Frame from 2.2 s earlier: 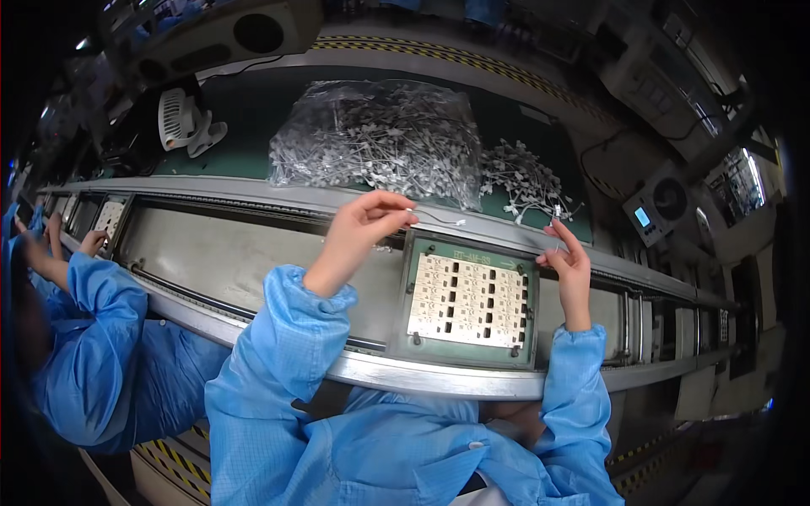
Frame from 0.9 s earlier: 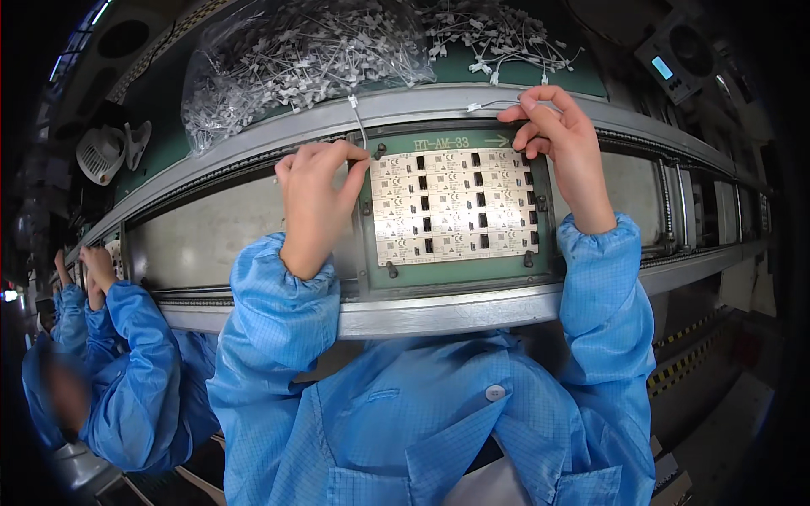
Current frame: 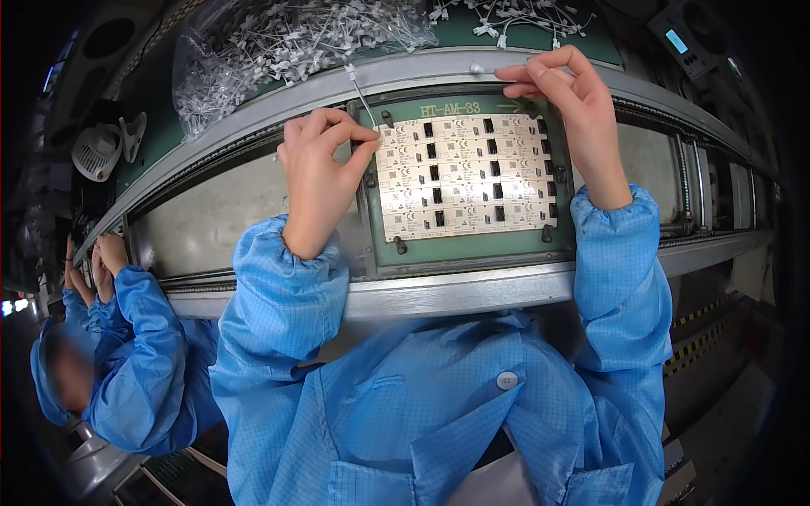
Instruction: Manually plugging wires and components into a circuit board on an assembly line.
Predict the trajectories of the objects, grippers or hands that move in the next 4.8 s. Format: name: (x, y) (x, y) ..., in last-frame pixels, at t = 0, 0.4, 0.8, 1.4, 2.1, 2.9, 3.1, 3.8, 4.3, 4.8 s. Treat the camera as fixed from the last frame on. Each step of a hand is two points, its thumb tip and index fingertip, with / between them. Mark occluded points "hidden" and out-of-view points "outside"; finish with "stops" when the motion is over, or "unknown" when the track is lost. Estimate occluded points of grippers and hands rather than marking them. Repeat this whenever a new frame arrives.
white wire with connector: (363, 99) (364, 98) hidden hidden hidden hidden hidden hidden (386, 103) (386, 103)
white wire with connector: (506, 71) (524, 68) (536, 40) (528, 36) (514, 41) hidden hidden hidden (439, 90) (443, 90)
white wire with connector: hidden hidden hidden hidden hidden (357, 93) (364, 112) (340, 95) (370, 114) (366, 106)
left hand: (371, 146)/(369, 140) (365, 152)/(373, 141) (424, 53)/(434, 40) outside outside (326, 59)/(328, 55) (351, 90)/(346, 81) (338, 156)/(334, 135) (355, 169)/(361, 162) (361, 158)/(364, 147)
right hand: (535, 66)/(526, 64) (550, 60)/(545, 59) (538, 66)/(543, 60) (528, 65)/(534, 65) (530, 68)/(536, 69) (539, 73)/(543, 71) (545, 70)/(550, 73) (521, 100)/(524, 99) (477, 135)/(473, 126) (484, 133)/(479, 125)

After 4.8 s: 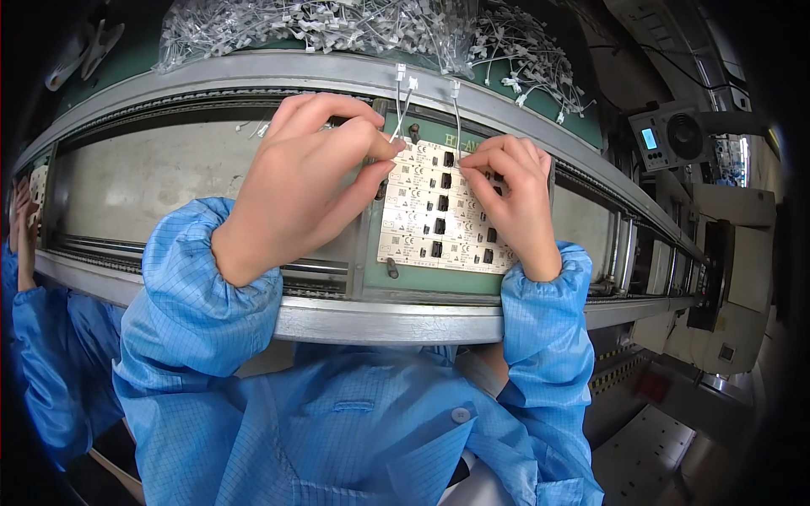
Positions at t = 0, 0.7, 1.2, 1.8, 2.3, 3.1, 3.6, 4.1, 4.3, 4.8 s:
white wire with connector: (404, 113) (383, 107) (403, 106) (393, 106) (394, 106) (394, 108) (403, 125) (398, 109) hidden hidden
white wire with connector: hidden hidden (565, 119) hidden hidden (568, 97) (553, 117) (549, 102) (555, 103) (563, 111)
left hand: (370, 164)/(385, 155) (357, 154)/(366, 148) (385, 170)/(385, 169) (380, 168)/(377, 168) (378, 169)/(374, 168) (370, 179)/(379, 173) (389, 188)/(399, 175) (388, 172)/(394, 158) (410, 162)/(405, 156) (421, 189)/(414, 184)
right hand: (472, 175)/(472, 167) (475, 82)/(468, 65) (570, 119)/(580, 113) (572, 124)/(581, 122) (575, 125)/(584, 121) (576, 120)/(578, 114) (559, 137)/(561, 120) (558, 123)/(558, 110) (563, 123)/(563, 108) (568, 125)/(566, 112)

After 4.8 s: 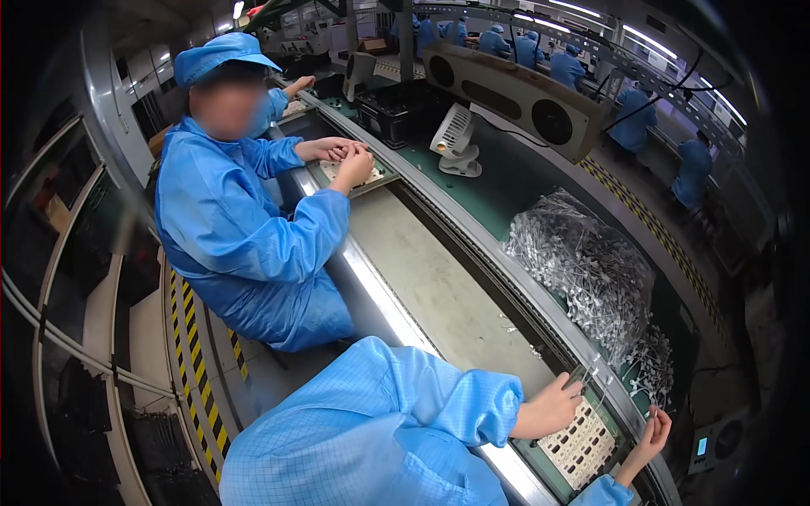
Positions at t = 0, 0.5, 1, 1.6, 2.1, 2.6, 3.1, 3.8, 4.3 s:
white wire with connector: (654, 410) (647, 415) (640, 420) (604, 448) (604, 458) (585, 455) (601, 386) (602, 389) (596, 399)
white wire with connector: hidden hidden hidden hidden hidden (581, 325) (602, 338) (601, 349) (601, 358)
left hand: (558, 418)/(556, 414) (542, 409)/(548, 405) (566, 402)/(572, 398) (618, 368)/(624, 374) (619, 367)/(633, 371) (576, 320)/(581, 315) (586, 342)/(595, 329) (589, 369)/(592, 359) (594, 365)/(597, 356)
right hand: (652, 420)/(656, 412) (666, 421)/(669, 413) (662, 430)/(655, 428) (632, 444)/(625, 445) (630, 448)/(623, 449) (619, 442)/(615, 443) (592, 413)/(595, 410) (587, 420)/(591, 418) (586, 420)/(589, 417)

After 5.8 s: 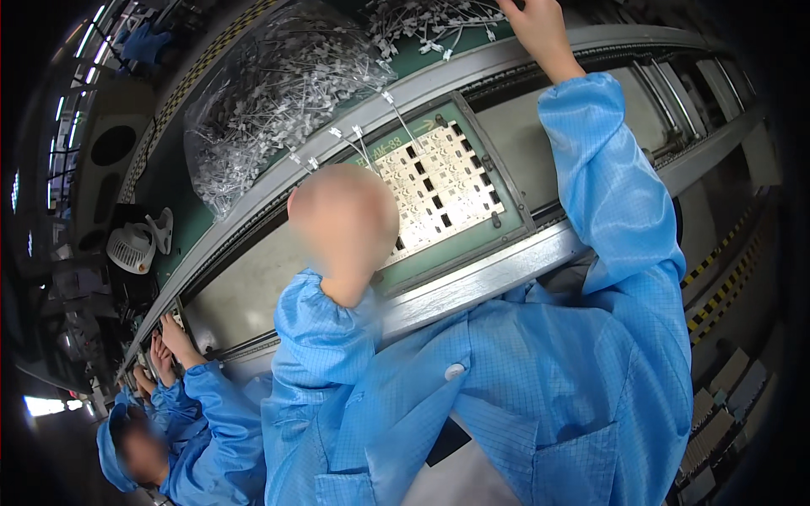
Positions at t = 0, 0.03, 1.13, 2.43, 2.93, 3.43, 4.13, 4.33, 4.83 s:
white wire with connector: hidden hidden hidden (457, 52) (438, 56) (405, 137) stops
white wire with connector: hidden hidden hidden (348, 37) (312, 43) (339, 164) (320, 165) (325, 166) (308, 178)
left hand: (381, 194)/(379, 193) (378, 195)/(376, 194) (383, 174)/(377, 168) (348, 54)/(348, 27) (304, 34)/(319, 30) (327, 167)/(330, 160) (313, 183)/(327, 158) (314, 181)/(325, 163) (332, 198)/(328, 195)
right hand: outside outside outside (473, 61)/(473, 59) (463, 75)/(462, 69) (442, 158)/(442, 153) (448, 159)/(448, 153) (449, 156)/(449, 153) (457, 133)/(441, 130)

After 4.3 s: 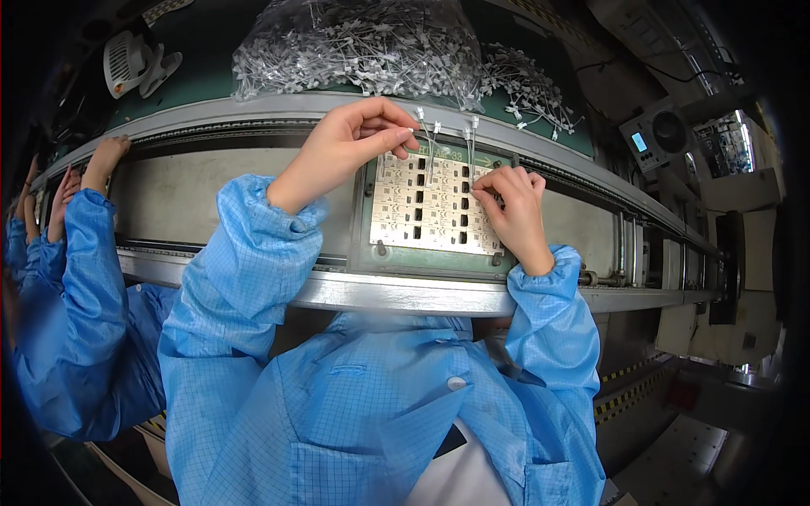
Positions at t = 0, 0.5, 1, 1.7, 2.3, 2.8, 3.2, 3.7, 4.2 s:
white wire with connector: (419, 130) (383, 126) (394, 133) (394, 147) (390, 160) (373, 146) (375, 158) (380, 158) hidden
white wire with connector: hidden hidden (495, 88) (525, 126) (511, 126) (510, 127) (509, 129) (517, 129) (521, 116)
left hand: (404, 134)/(416, 128) (388, 158)/(389, 152) (389, 171)/(390, 166) (369, 189)/(376, 179) (368, 198)/(371, 193) (363, 189)/(368, 182) (365, 197)/(368, 193) (366, 202)/(376, 199) (462, 92)/(478, 78)
right hand: (478, 192)/(481, 190) (495, 181)/(486, 171) (502, 87)/(498, 82) (558, 125)/(546, 117) (543, 124)/(528, 118) (544, 121)/(534, 122) (542, 121)/(533, 124) (558, 131)/(543, 125) (528, 123)/(525, 116)

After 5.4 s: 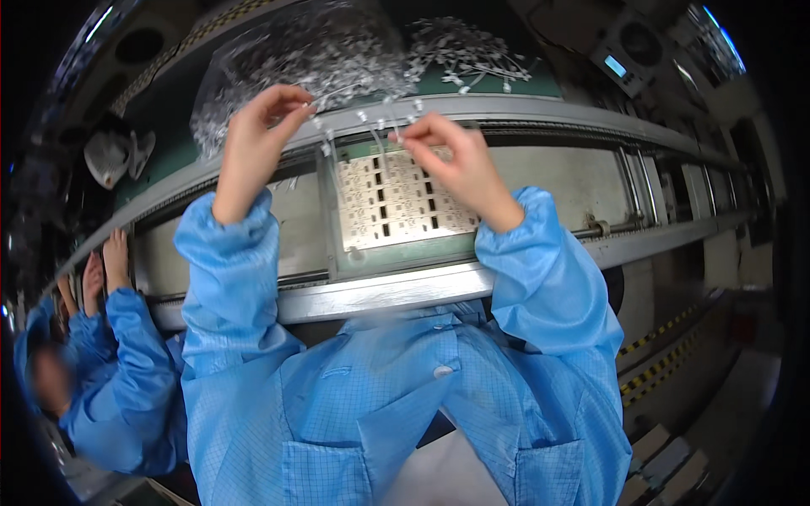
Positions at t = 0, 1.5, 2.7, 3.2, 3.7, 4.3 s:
white wire with connector: (395, 132) (392, 164) stops
white wire with connector: (329, 96) (299, 156) (348, 183) stops
white wire with connector: hidden hidden (530, 62) (517, 56) (510, 62) (500, 57)
left hand: (305, 110)/(308, 98) (299, 184)/(297, 174) (343, 228)/(347, 221) (346, 228)/(348, 221) (345, 228)/(347, 221) (347, 238)/(351, 219)
right hand: (405, 146)/(406, 138) (425, 210)/(407, 201) (515, 68)/(513, 55) (507, 68)/(503, 58) (510, 68)/(514, 55) (508, 64)/(504, 58)

